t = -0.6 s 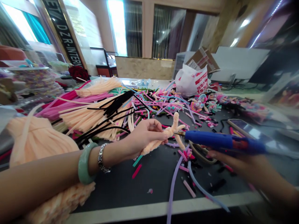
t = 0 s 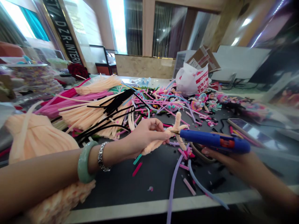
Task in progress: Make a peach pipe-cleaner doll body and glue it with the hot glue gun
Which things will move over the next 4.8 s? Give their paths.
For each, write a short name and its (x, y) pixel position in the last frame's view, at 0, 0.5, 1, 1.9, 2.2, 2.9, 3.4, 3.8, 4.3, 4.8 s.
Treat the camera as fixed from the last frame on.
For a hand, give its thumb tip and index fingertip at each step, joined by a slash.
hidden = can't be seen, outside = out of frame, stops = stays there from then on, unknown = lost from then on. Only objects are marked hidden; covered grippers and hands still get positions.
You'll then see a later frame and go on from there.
peach pipe-cleaner doll body: (170, 132) (171, 132) (170, 132) (170, 131) (169, 131) (167, 131) (168, 130) (171, 133) (179, 144) (179, 146)
blue hot glue gun: (216, 142) (215, 145) (212, 147) (240, 140) (242, 121) (230, 127) (231, 128) (233, 129) stops
left hand: (173, 136)/(164, 131) (173, 136)/(164, 131) (172, 136)/(163, 131) (171, 136)/(162, 129) (172, 135)/(164, 129) (172, 134)/(167, 127) (171, 132)/(166, 125) (174, 136)/(168, 130) (183, 148)/(177, 142) (183, 149)/(177, 146)
right hand: (202, 150)/(202, 147) (204, 149)/(205, 151) (204, 151)/(205, 150) (221, 149)/(222, 142) (228, 127)/(228, 128) (226, 128)/(226, 136) (235, 136)/(234, 134) unknown

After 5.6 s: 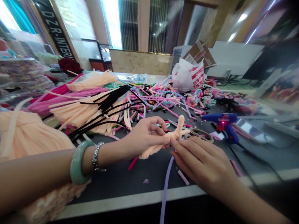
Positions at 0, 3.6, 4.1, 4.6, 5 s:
peach pipe-cleaner doll body: (170, 138) (172, 137) (188, 143) (164, 121) (166, 124)
left hand: (173, 140)/(166, 132) (173, 145)/(163, 139) (164, 158)/(161, 146) (164, 123)/(156, 119) (168, 128)/(157, 119)

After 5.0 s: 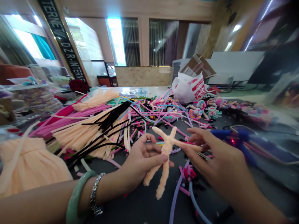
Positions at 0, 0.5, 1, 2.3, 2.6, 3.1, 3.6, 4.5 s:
peach pipe-cleaner doll body: (166, 150) (166, 151) (165, 150) (173, 155) (174, 157) (181, 156) (186, 157) (170, 153)
left hand: (168, 156)/(156, 143) (163, 145)/(161, 140) (161, 142)/(158, 139) (166, 150)/(166, 149) (166, 151)/(165, 152) (169, 153)/(165, 160) (172, 155)/(175, 159) (160, 141)/(155, 150)
right hand: (184, 147)/(186, 135) (180, 150)/(177, 147) (182, 148)/(184, 150) (170, 165)/(171, 165) (168, 165)/(167, 164) (176, 151)/(175, 161) (180, 151)/(185, 167) (196, 183)/(193, 180)

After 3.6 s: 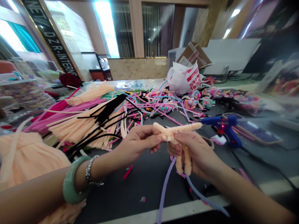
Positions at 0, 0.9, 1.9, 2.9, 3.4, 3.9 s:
peach pipe-cleaner doll body: (177, 139) (163, 138) (171, 142) stops
left hand: (164, 138)/(167, 141) (154, 128)/(149, 136) (165, 143)/(164, 152) (165, 147)/(171, 151) (164, 146)/(162, 153) (168, 158)/(168, 155)
right hand: (172, 135)/(176, 148) (185, 159)/(181, 157) (168, 146)/(170, 133) (169, 142)/(165, 147) (169, 140)/(163, 135) (170, 140)/(166, 143)

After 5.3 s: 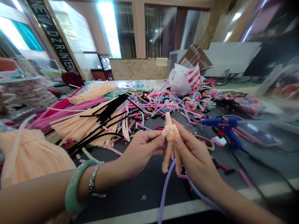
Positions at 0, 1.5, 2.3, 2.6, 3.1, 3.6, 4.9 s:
peach pipe-cleaner doll body: (171, 138) (167, 141) (166, 139) (166, 139) (169, 140) (168, 146) (167, 145)
left hand: (169, 138)/(176, 140) (167, 144)/(163, 138) (169, 152)/(161, 134) (162, 150)/(160, 135) (158, 151)/(160, 137) (170, 160)/(163, 140) (169, 144)/(168, 141)
right hand: (173, 137)/(168, 122) (171, 141)/(163, 138) (178, 142)/(176, 134) (174, 142)/(174, 134) (179, 147)/(182, 133) (176, 147)/(180, 140) (197, 140)/(197, 138)

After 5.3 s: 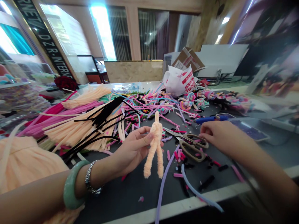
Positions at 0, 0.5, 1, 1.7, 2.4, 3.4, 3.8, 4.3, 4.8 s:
peach pipe-cleaner doll body: (156, 139) (154, 139) (152, 138) (153, 142) (154, 144) stops
left hand: (157, 134)/(157, 134) (154, 131)/(157, 134) (150, 131)/(155, 133) (150, 133)/(157, 140) (151, 133)/(162, 139) (151, 134)/(160, 140) (150, 134)/(159, 141) (150, 134)/(160, 143) (150, 134)/(161, 143)
right hand: (204, 136)/(205, 139) (224, 136)/(240, 146) (209, 129)/(212, 134) (203, 140)/(199, 136) (193, 151)/(187, 138) (194, 148)/(194, 150) (193, 150)/(191, 147) (193, 149)/(191, 146) (193, 153)/(189, 142)

